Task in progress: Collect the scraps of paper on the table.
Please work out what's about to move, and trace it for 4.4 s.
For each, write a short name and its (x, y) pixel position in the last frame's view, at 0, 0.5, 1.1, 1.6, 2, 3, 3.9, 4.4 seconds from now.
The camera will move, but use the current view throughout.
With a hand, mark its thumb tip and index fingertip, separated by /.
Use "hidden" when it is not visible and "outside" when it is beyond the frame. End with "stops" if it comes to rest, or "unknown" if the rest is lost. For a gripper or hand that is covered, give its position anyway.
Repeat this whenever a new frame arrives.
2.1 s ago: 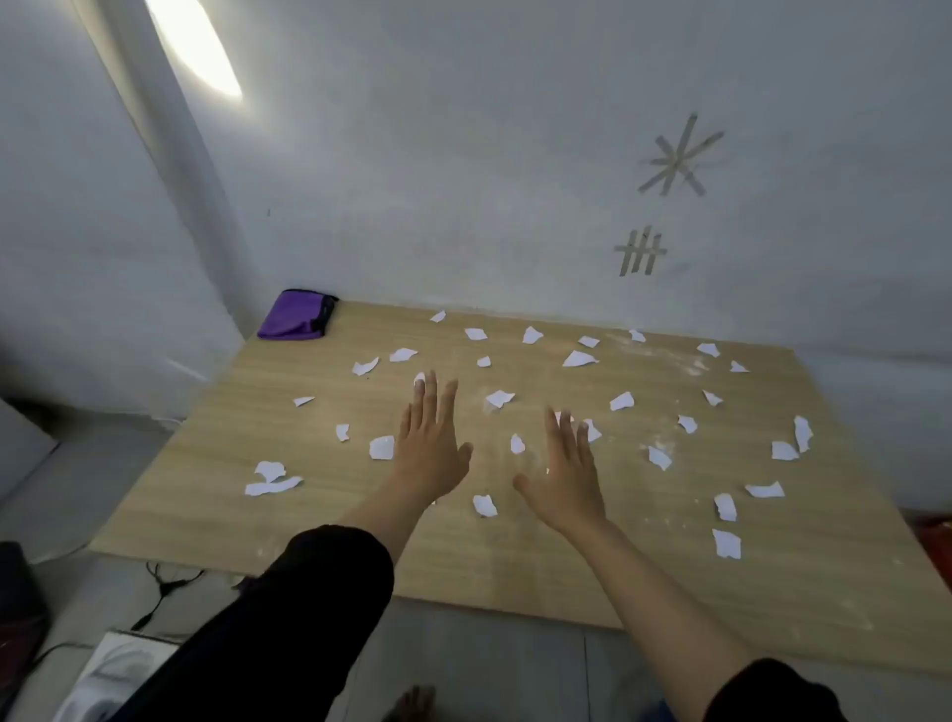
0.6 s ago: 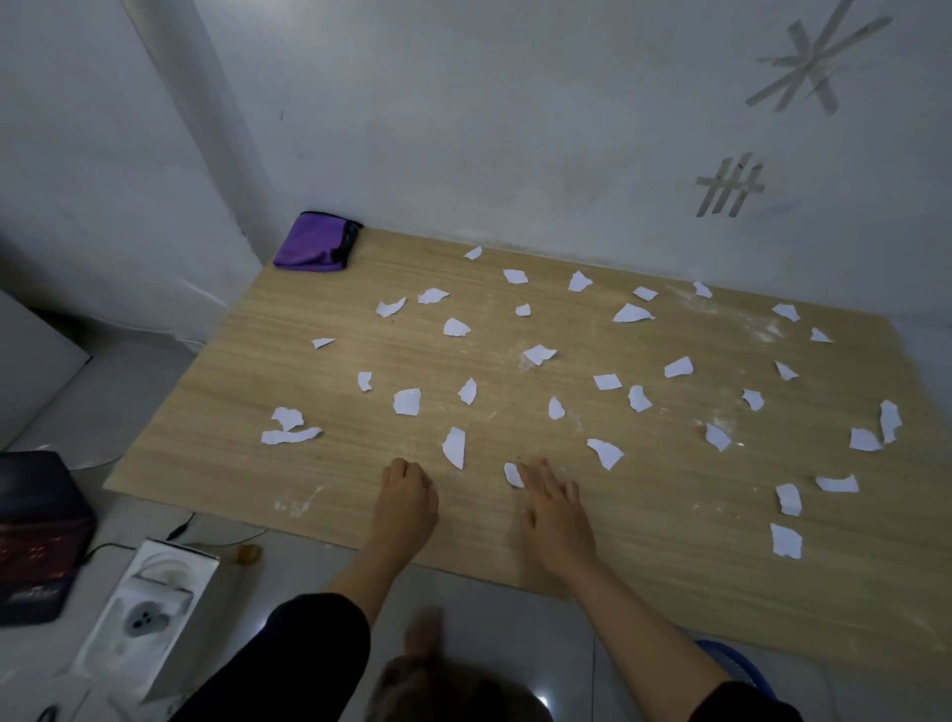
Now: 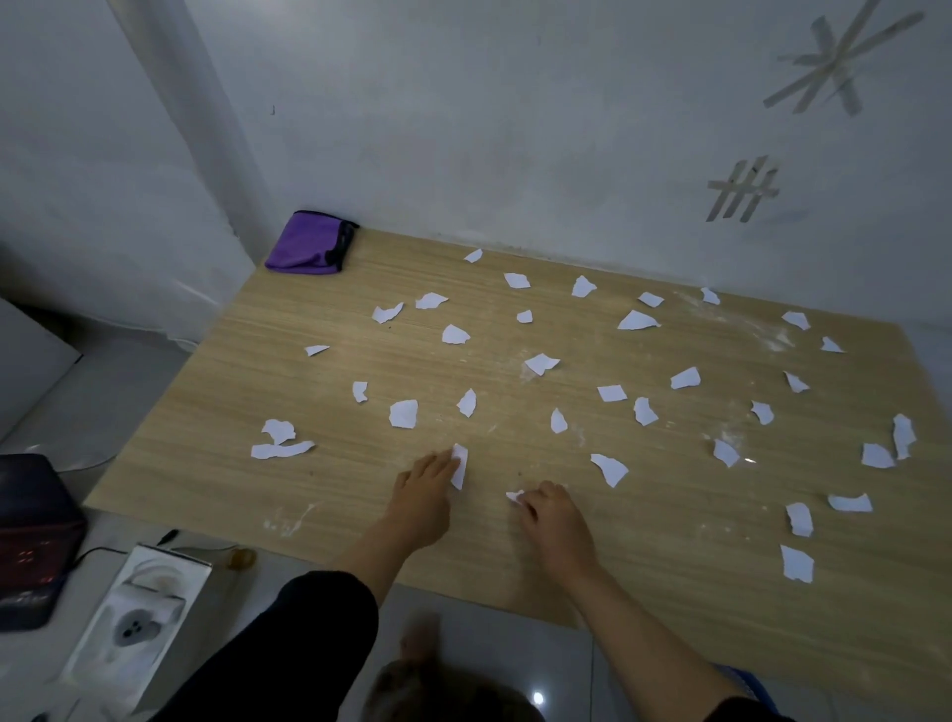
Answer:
white paper scrap: (460, 466) (488, 486) (488, 486) (488, 486) (488, 486) hidden hidden hidden
long white paper scrap: (281, 450) (281, 450) (301, 439) (305, 426) (429, 447) hidden hidden hidden
white paper scrap: (467, 402) (467, 402) (467, 402) (464, 408) (486, 426) hidden hidden hidden
white paper scrap: (610, 469) (610, 469) (610, 469) (610, 469) (610, 469) hidden (479, 464) hidden
white paper scrap: (558, 421) (558, 421) (558, 421) (558, 421) (558, 421) (632, 424) (542, 461) hidden
white paper scrap: (644, 411) (644, 411) (644, 411) (644, 411) (644, 411) (644, 411) (545, 441) hidden
left hand: (439, 494)/(454, 448) (413, 478)/(420, 449) (291, 449)/(297, 438) (293, 435)/(280, 453) (425, 449)/(423, 455) (549, 443)/(574, 407) (491, 463)/(489, 457) (437, 436)/(437, 428)
right hand: (520, 497)/(518, 497) (497, 497)/(492, 499) (482, 438)/(477, 425) (478, 408)/(461, 396) (487, 420)/(489, 417) (645, 428)/(642, 430) (548, 444)/(545, 431) (512, 432)/(504, 428)

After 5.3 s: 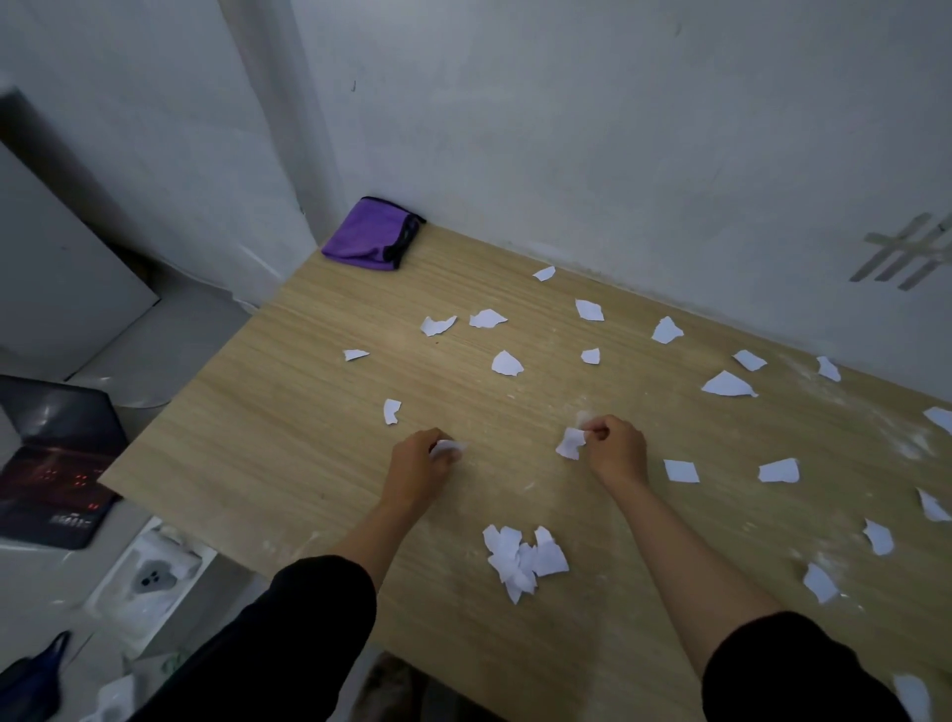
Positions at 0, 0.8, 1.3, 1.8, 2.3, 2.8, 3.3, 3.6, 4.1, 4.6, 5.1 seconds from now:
white paper scrap: (391, 411) (391, 411) (393, 404) (395, 397) (367, 360) (436, 349) hidden hidden hidden hidden hidden
white paper scrap: (486, 319) (486, 319) (486, 319) (486, 319) (486, 319) (479, 323) (482, 332) (484, 322) (491, 328) (534, 397) (538, 528)
white paper scrap: (437, 325) (437, 325) (437, 325) (437, 325) (437, 325) (444, 329) (442, 358) (440, 355) (437, 351) (481, 413) (512, 523)
left hand: (453, 450)/(453, 452) (494, 507)/(484, 501) (383, 413)/(405, 388) (389, 389)/(391, 384) (363, 355)/(369, 339) (430, 339)/(437, 323) (423, 352)/(433, 351) (427, 350)/(433, 351) (429, 346)/(432, 343) (476, 414)/(474, 403) (515, 536)/(510, 524)
right hand: (597, 435)/(586, 431) (541, 505)/(540, 509) (505, 406)/(498, 380) (501, 373)/(502, 350) (489, 320)/(484, 325) (481, 327)/(473, 310) (503, 330)/(489, 331) (495, 327)/(488, 305) (493, 327)/(491, 330) (536, 396)/(533, 400) (548, 528)/(545, 516)

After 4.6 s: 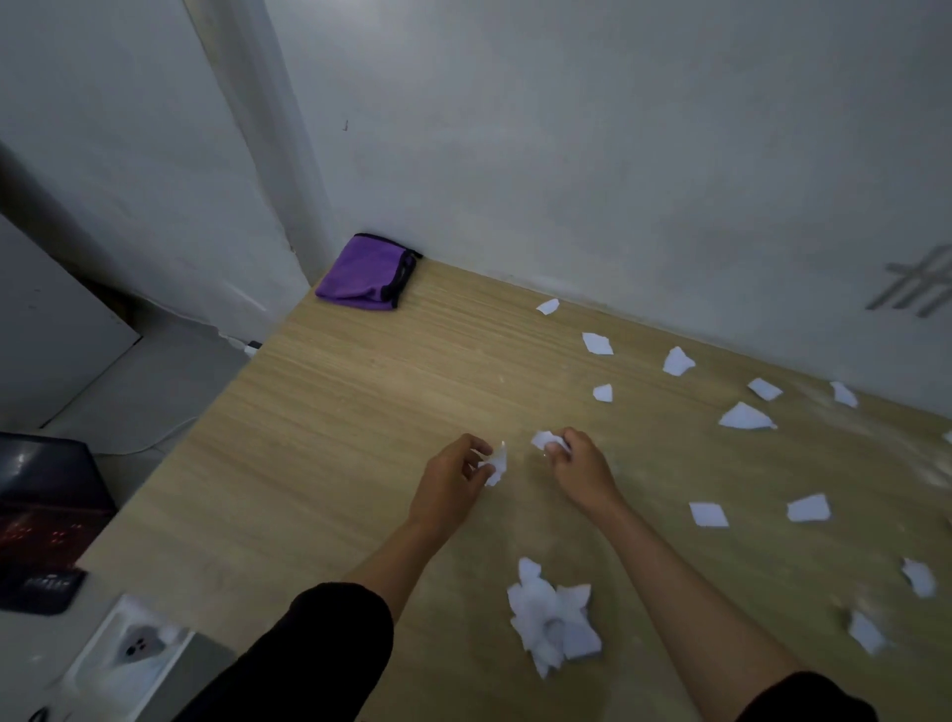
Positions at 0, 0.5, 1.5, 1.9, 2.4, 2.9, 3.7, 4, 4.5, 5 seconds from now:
white paper scrap: (549, 442) (564, 589) hidden hidden hidden hidden hidden hidden hidden hidden
white paper scrap: (495, 464) (537, 587) hidden hidden hidden hidden hidden hidden hidden hidden
white paper scrap: outside outside outside outside outside (861, 666) (598, 588) hidden hidden hidden
white paper scrap: (866, 631) (866, 631) (866, 631) (866, 631) (887, 645) (785, 594) hidden hidden hidden hidden
white paper scrap: (808, 509) (808, 509) (808, 509) (808, 509) (808, 509) (808, 509) (808, 509) (808, 509) (791, 510) (752, 447)
left hand: (491, 466)/(488, 454) (541, 602)/(535, 588) (831, 695)/(839, 667) (891, 662)/(857, 590) (884, 654)/(895, 657) (790, 593)/(793, 599) (576, 573)/(568, 573) (642, 537)/(660, 517) (703, 500)/(725, 485) (706, 501)/(702, 494)
right hand: (552, 441)/(548, 446) (577, 593)/(570, 574) outside outside outside (887, 669)/(879, 667) (623, 586)/(605, 585) (757, 545)/(739, 536) (806, 520)/(795, 477) (758, 443)/(751, 445)

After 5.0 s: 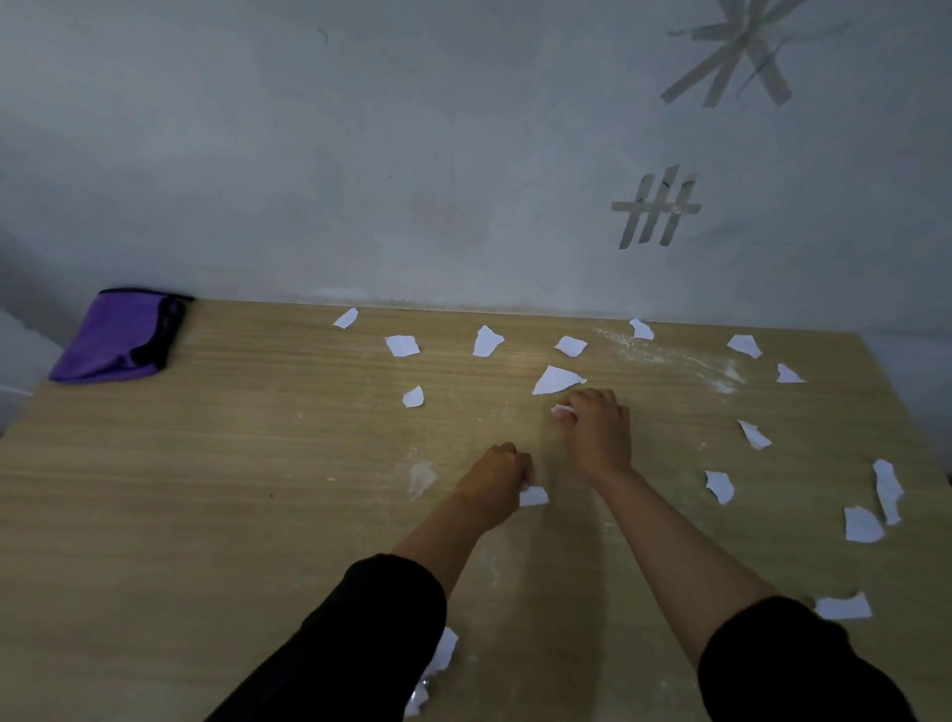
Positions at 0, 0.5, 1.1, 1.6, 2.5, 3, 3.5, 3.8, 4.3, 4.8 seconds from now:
white paper scrap: (533, 496) (529, 488) (424, 399) (418, 355) (370, 331) (381, 336) (426, 397) (422, 520) (369, 656) hidden
white paper scrap: (564, 409) (557, 387) hidden hidden hidden hidden hidden hidden hidden hidden
white paper scrap: (558, 381) (543, 384) (542, 381) (535, 339) (504, 336) (570, 347) (525, 386) (482, 499) (432, 660) hidden
left hand: (525, 482)/(524, 474) (532, 480)/(524, 474) (419, 396)/(404, 393) (415, 351)/(408, 353) (359, 332)/(356, 328) (367, 337)/(367, 328) (422, 397)/(421, 392) (417, 517)/(417, 510) (369, 652)/(373, 626) (366, 651)/(356, 621)
right hand: (562, 406)/(561, 408) (549, 388)/(544, 386) (550, 385)/(540, 378) (539, 336)/(537, 336) (500, 337)/(506, 333) (565, 351)/(574, 349) (521, 385)/(524, 380) (487, 498)/(486, 485) (431, 651)/(433, 623) (416, 672)/(424, 623)

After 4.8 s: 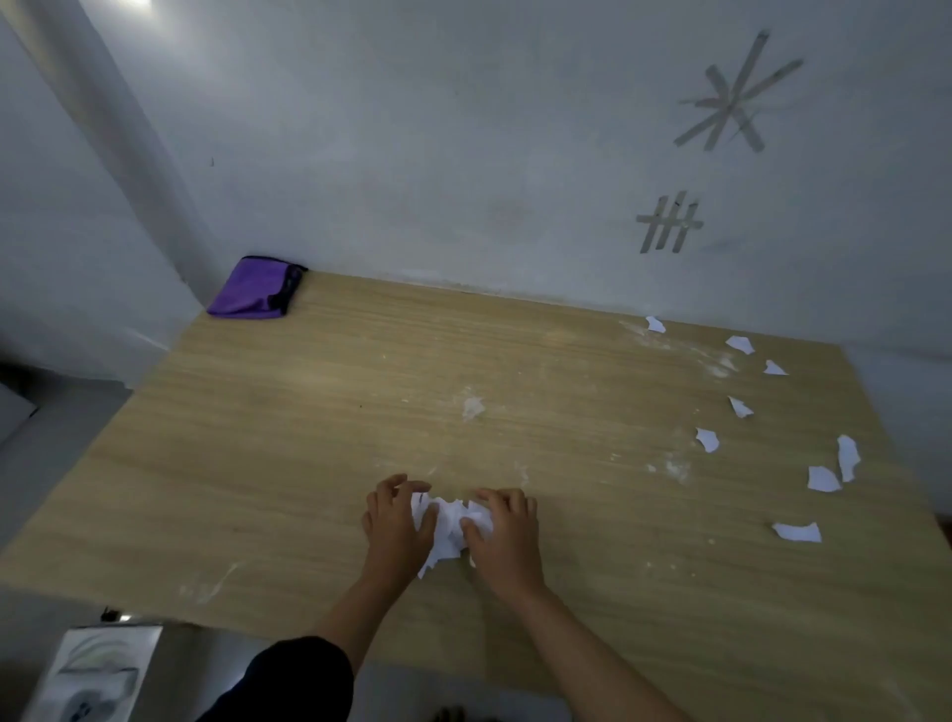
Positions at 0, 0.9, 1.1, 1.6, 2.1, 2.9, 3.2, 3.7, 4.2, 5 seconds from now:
long white paper scrap: (797, 531) (797, 531) (791, 526) (806, 514) (855, 494) hidden hidden hidden hidden hidden
white paper scrap: (707, 439) (707, 439) (707, 439) (711, 444) (732, 427) (740, 421) (728, 425) (571, 430) (427, 501) hidden
white paper scrap: (823, 479) (823, 479) (823, 479) (823, 479) (823, 479) (823, 458) (805, 458) (629, 451) (469, 499) hidden
long white paper scrap: (848, 457) (848, 457) (848, 457) (848, 457) (848, 457) (849, 443) (770, 449) (619, 461) hidden hidden
left hand: (429, 506)/(422, 487) (690, 472)/(694, 452) (696, 466)/(702, 438) (716, 448)/(705, 425) (738, 427)/(732, 430) (744, 418)/(744, 422) (726, 425)/(733, 422) (574, 437)/(565, 427) (448, 504)/(438, 497) (561, 395)/(560, 376)
right hand: (467, 516)/(474, 490) (806, 550)/(810, 509) (821, 524)/(792, 512) (823, 517)/(809, 520) (848, 485)/(841, 473) (832, 459)/(834, 448) (812, 465)/(814, 463) (627, 456)/(632, 449) (468, 502)/(461, 492) (655, 436)/(649, 404)

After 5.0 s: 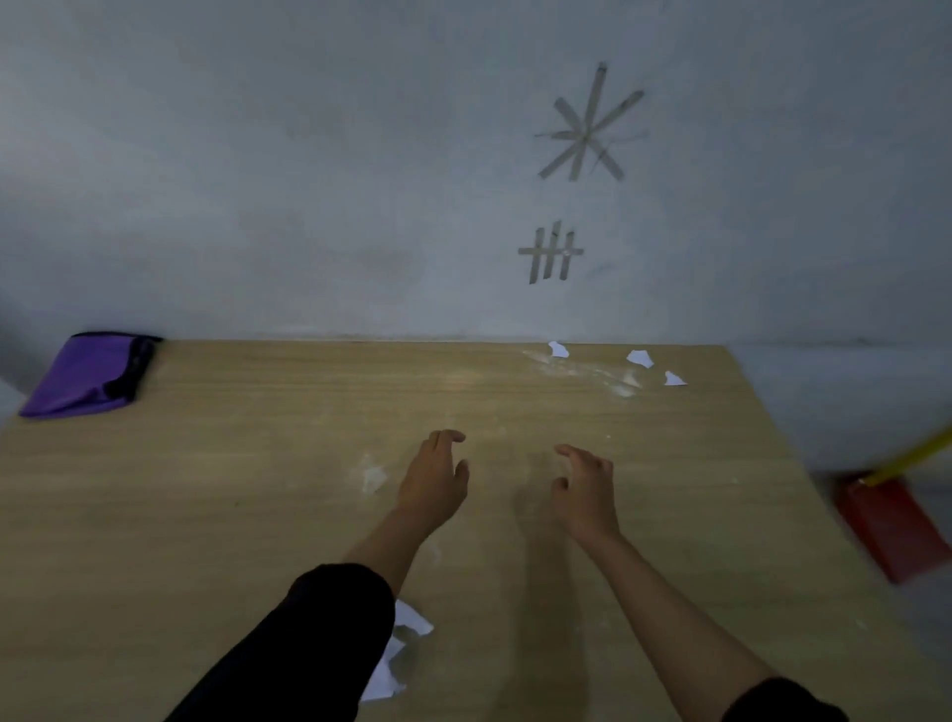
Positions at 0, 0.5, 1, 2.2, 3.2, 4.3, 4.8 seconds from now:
white paper scrap: (558, 348) (558, 348) (559, 351) (554, 362) (347, 568) hidden hidden
white paper scrap: (674, 380) (674, 380) (669, 376) (625, 368) hidden hidden hidden
white paper scrap: (640, 359) (640, 359) (640, 359) (625, 360) (405, 573) hidden hidden
bunch of white paper scraps: (393, 649) (393, 649) (393, 649) (393, 649) (393, 649) (343, 647) (364, 623)
left hand: (463, 456)/(460, 433) (555, 368)/(551, 351) (567, 352)/(556, 338) (546, 356)/(559, 355) (333, 568)/(343, 566) (339, 634)/(342, 602) (362, 672)/(333, 594)
right hand: (567, 482)/(557, 447) (663, 395)/(657, 372) (676, 384)/(670, 381) (633, 361)/(622, 360) (404, 574)/(391, 557) (354, 640)/(339, 595) (387, 598)/(381, 569)

